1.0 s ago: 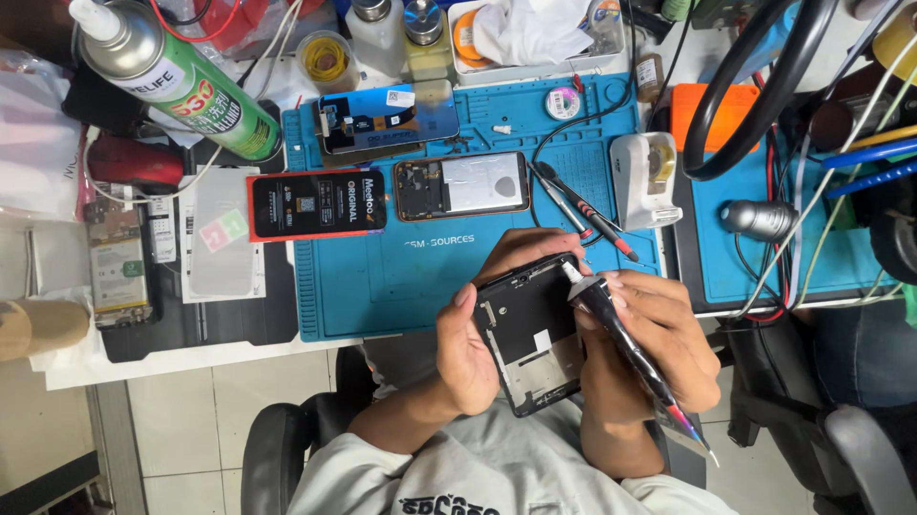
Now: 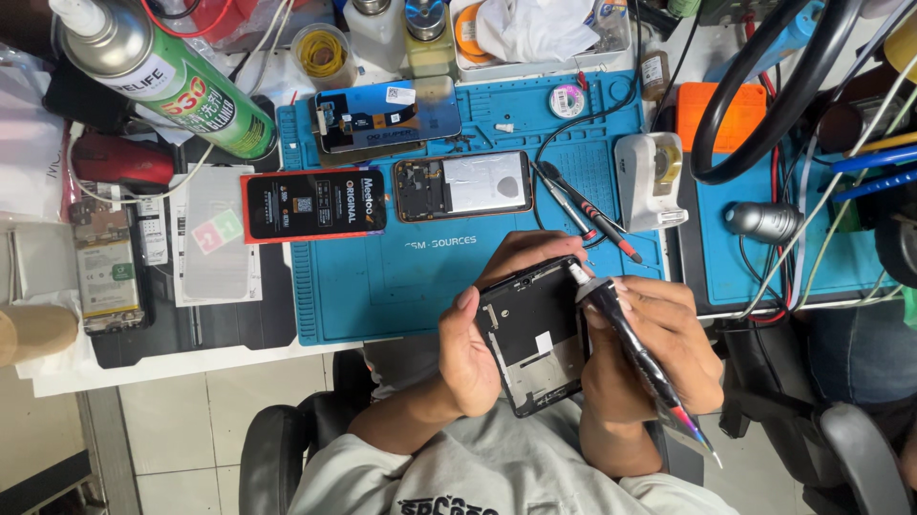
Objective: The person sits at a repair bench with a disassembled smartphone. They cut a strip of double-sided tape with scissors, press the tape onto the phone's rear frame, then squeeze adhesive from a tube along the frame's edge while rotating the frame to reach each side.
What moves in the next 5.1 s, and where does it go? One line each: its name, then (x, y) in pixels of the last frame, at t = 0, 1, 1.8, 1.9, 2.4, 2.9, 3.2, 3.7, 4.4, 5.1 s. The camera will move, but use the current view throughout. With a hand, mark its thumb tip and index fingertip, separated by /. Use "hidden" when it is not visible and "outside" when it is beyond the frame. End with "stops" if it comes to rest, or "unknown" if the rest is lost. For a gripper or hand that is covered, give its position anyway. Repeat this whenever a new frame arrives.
black smartphone frame: (539, 336) (527, 334) (511, 327) (509, 328) (505, 320) (499, 317) (474, 284) (513, 288) (500, 271) (507, 276)
black adhesive tube with white nozzle: (642, 358) (632, 356) (620, 351) (619, 351) (614, 345) (608, 343) (657, 334) (691, 259) (564, 379) (495, 389)
left hand: (463, 286)/(572, 259) (454, 282)/(562, 255) (440, 276)/(550, 246) (438, 275)/(549, 248) (435, 268)/(545, 239) (427, 266)/(534, 240) (362, 259)/(446, 198) (390, 266)/(459, 249) (390, 262)/(478, 245) (397, 274)/(488, 253)
right hand: (595, 293)/(617, 301) (584, 290)/(611, 299) (568, 286)/(596, 297) (569, 284)/(596, 295) (566, 282)/(590, 294) (562, 281)/(587, 293) (616, 294)/(627, 283) (655, 215)/(658, 213) (491, 335)/(520, 309) (449, 344)/(467, 331)

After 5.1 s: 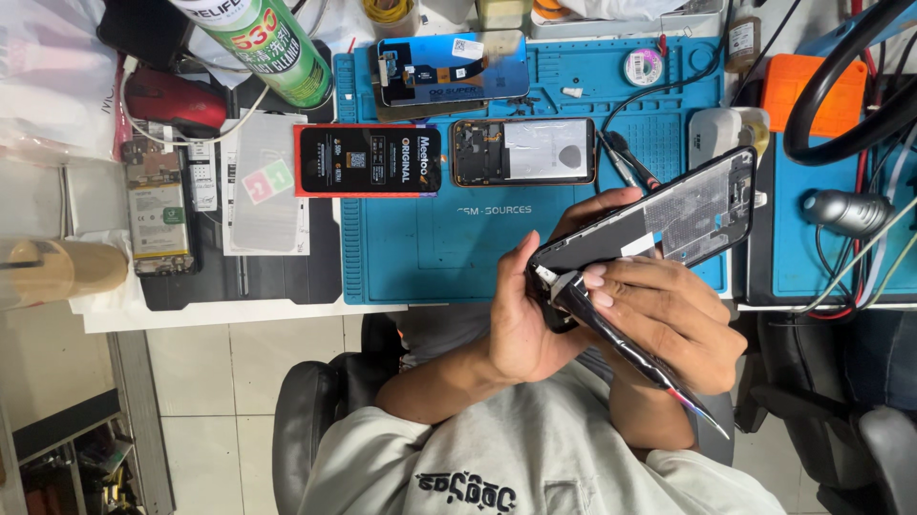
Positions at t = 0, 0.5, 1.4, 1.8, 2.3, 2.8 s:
left hand: (521, 227)/(617, 213) (527, 232)/(621, 211) (527, 227)/(623, 209) (526, 230)/(620, 204) (533, 229)/(629, 211) (544, 226)/(632, 214)
right hand: (575, 304)/(602, 291) (585, 295)/(605, 289) (583, 294)/(603, 286) (578, 291)/(599, 286) (586, 286)/(616, 280) (588, 288)/(622, 281)

